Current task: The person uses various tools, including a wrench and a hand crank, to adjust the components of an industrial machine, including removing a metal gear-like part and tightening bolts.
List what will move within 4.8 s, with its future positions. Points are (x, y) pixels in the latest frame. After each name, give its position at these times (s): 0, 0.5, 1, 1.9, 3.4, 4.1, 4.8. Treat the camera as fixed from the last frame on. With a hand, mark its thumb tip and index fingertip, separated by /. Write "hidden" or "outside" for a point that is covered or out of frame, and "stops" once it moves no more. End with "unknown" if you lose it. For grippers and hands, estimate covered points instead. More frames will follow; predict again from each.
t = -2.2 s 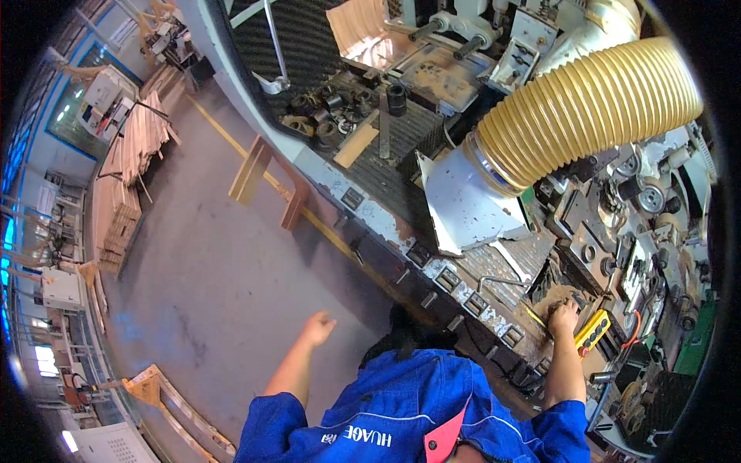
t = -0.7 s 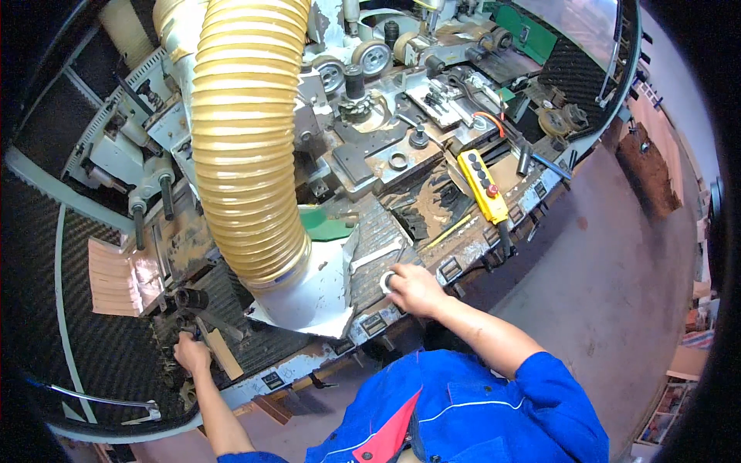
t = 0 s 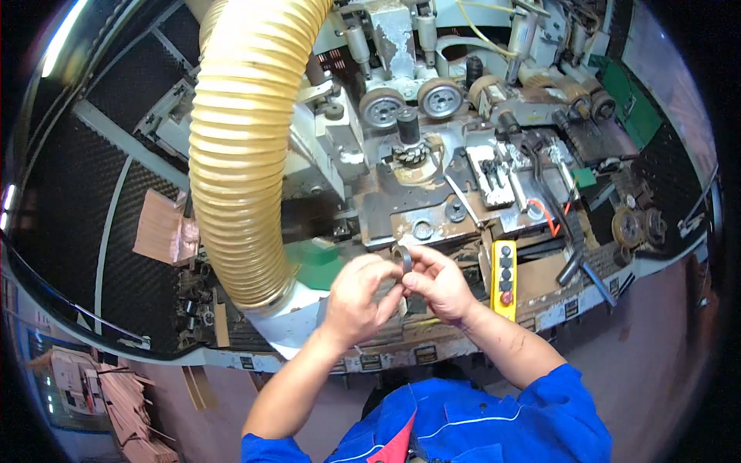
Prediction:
steel spacer ring: (403, 260) (407, 108) (398, 110) (394, 113) hidden hidden hidden
dark spindle nut: (456, 211) (456, 211) (456, 211) (450, 208) (402, 104) stops
left hand: (400, 290)/(396, 267) (320, 160)/(314, 139) (320, 158)/(316, 138) stops
right hand: (404, 278)/(398, 249) (408, 125)/(409, 102) (407, 126)/(403, 107) (452, 207)/(450, 185) (409, 116)/(394, 97) (400, 106)/(410, 94) (396, 102)/(411, 93)

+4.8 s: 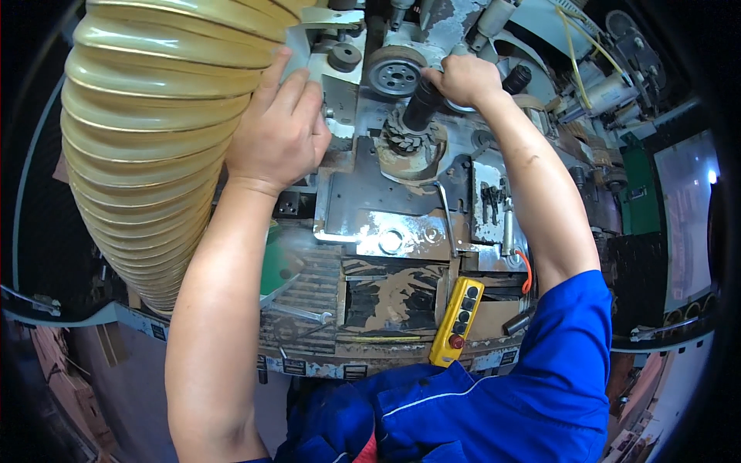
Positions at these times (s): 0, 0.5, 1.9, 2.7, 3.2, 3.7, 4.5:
dark spindle nut: (432, 81) (428, 83) (438, 84) (440, 86) (437, 84) (431, 79) (452, 88)
left hand: (309, 112)/(317, 88) (309, 111)/(315, 86) (313, 111)/(320, 85) (318, 111)/(325, 86) (312, 111)/(320, 87) (312, 110)/(317, 85) (362, 128)/(362, 106)
right hand: (429, 76)/(450, 73) (423, 74)/(448, 75) (428, 66)/(451, 73) (427, 74)/(451, 80) (426, 72)/(449, 76) (425, 71)/(446, 77) (452, 69)/(466, 71)

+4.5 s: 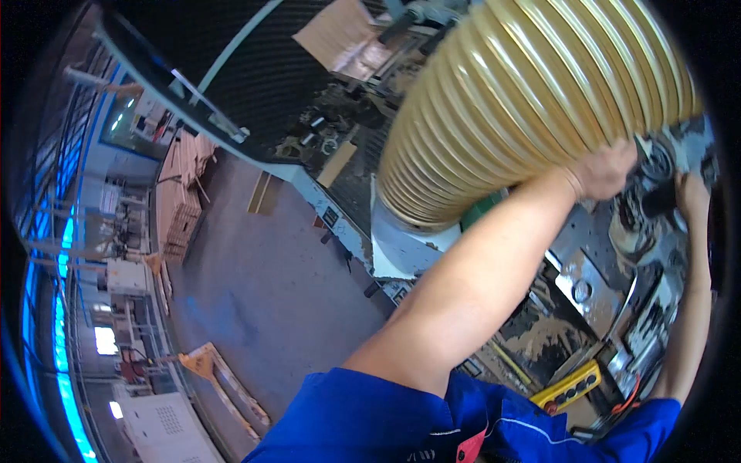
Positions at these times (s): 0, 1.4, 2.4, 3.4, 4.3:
large socket wrench with flat handle: hidden (647, 378) (671, 366) (711, 242) (706, 232)
long offset ring wrench: hidden (643, 391) (672, 368) hidden hidden
left hand: (618, 184)/(624, 165) (588, 191)/(606, 160) (590, 292)/(606, 243) (664, 209)/(661, 180) (675, 202)/(675, 175)
right hand: (681, 173)/(688, 182) outside (656, 372)/(663, 373) unknown

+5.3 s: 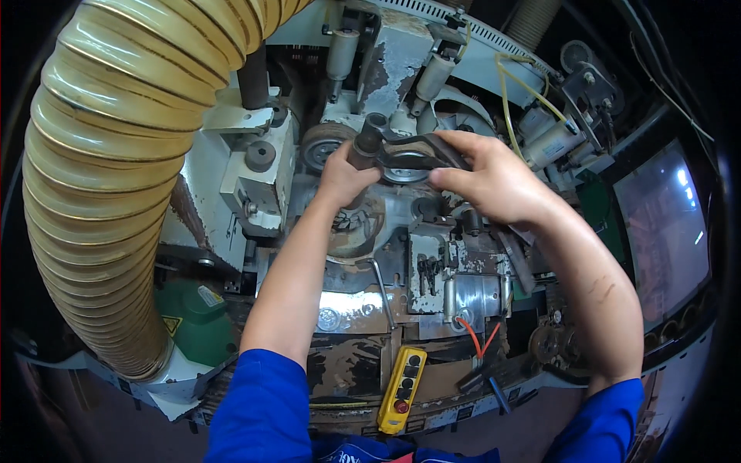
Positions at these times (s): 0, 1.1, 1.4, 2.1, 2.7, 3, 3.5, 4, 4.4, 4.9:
large socket wrench with flat handle: (446, 169) (417, 256) (434, 259) (439, 229) (419, 244) (433, 240) (406, 250) (345, 248) (342, 257) (385, 240)
long offset ring wrench: (452, 150) (465, 187) (465, 187) (474, 155) (452, 139) (453, 132) (453, 129) (445, 143) (461, 154) (442, 206)
left hand: (379, 172)/(368, 150) (385, 167)/(366, 146) (379, 169)/(366, 148) (374, 176)/(371, 151) (370, 179)/(373, 155) (373, 178)/(375, 158) (383, 172)/(374, 147) (376, 171)/(372, 150) (366, 171)/(358, 144) (380, 239)/(383, 252)
right hand: (437, 179)/(427, 144) (400, 207)/(417, 184) (410, 195)/(405, 166) (479, 180)/(450, 137) (471, 157)/(440, 123) (475, 154)/(447, 116) (472, 146)/(444, 111) (467, 159)/(438, 121) (486, 181)/(494, 199) (447, 213)/(423, 220)

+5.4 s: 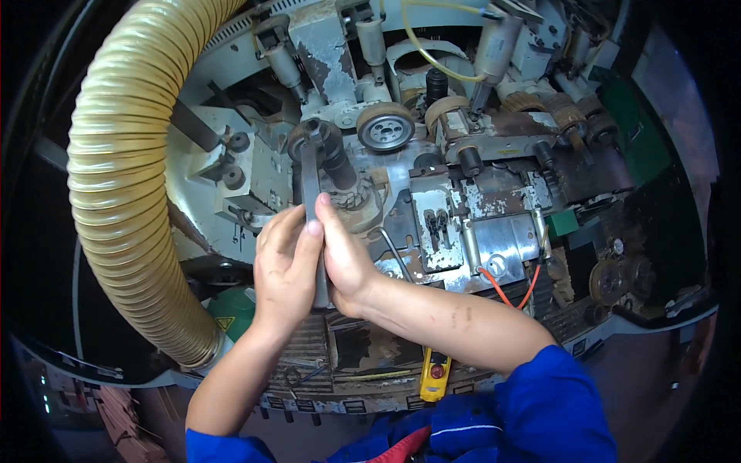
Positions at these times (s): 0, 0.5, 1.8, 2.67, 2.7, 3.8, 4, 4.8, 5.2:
large socket wrench with flat handle: (313, 208) (279, 197) (290, 222) (374, 218) (373, 218) (507, 247) (512, 250) (508, 333) (366, 390)
long offset ring wrench: (310, 191) (270, 191) (234, 189) (262, 207) (260, 206) (517, 244) (522, 248) (523, 325) (378, 385)
slim silver L-shaped wrench: (396, 255) (396, 255) (396, 255) (396, 255) (396, 255) (396, 255) (396, 255) (373, 293) (298, 385)
left hand: (314, 230)/(297, 208) (252, 226)/(254, 236) (222, 226)/(204, 235) (287, 229)/(283, 238) (286, 227)/(284, 235) (358, 308)/(341, 280) (364, 303)/(349, 283) (374, 319)/(368, 305) (304, 388)/(293, 376)
right hand: (329, 197)/(290, 217) (266, 209)/(236, 242) (256, 245)/(267, 263) (324, 166)/(333, 180) (322, 162)/(332, 177) (505, 270)/(520, 263) (507, 276)/(523, 270) (496, 373)/(505, 360) (381, 419)/(393, 400)

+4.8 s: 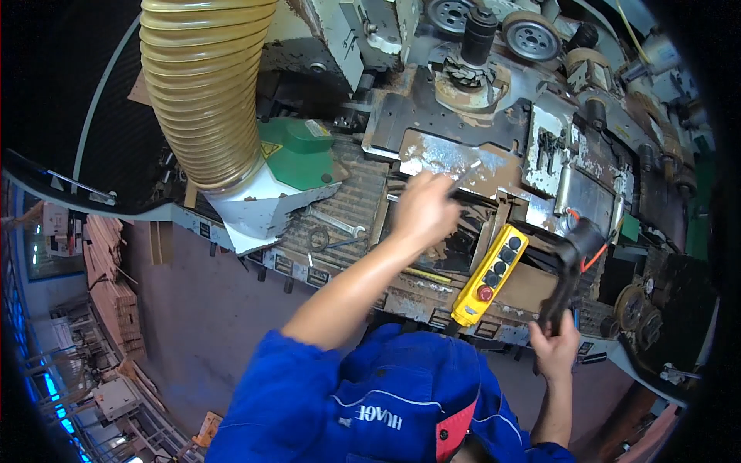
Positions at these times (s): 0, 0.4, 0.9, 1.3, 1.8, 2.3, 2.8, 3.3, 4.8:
large socket wrench with flat handle: (562, 289) (401, 274) (459, 283) (543, 346) (523, 318) (442, 327) (425, 309) hidden (188, 187)
long offset ring wrench: (571, 292) (411, 275) (465, 289) (546, 347) (529, 319) (449, 329) (433, 312) hidden (194, 187)
slim silver L-shaped wrench: (463, 176) (322, 251) (369, 310) (378, 333) (259, 301) (210, 195) (186, 198) (186, 198) hidden
left hand: (444, 206)/(443, 189) (325, 257)/(317, 239) (365, 290)/(366, 287) (380, 306)/(380, 301) (262, 289)/(261, 286) (211, 203)/(209, 201) (212, 230)/(207, 221) (182, 225)/(195, 236) (259, 338)/(250, 330)
right hand: (533, 325)/(547, 315) (405, 323)/(425, 306) (487, 355)/(505, 349) (538, 362)/(547, 357) (496, 364)/(507, 354) (383, 363)/(405, 364) (350, 350)/(368, 348) (280, 325)/(283, 294) (552, 347)/(575, 337)

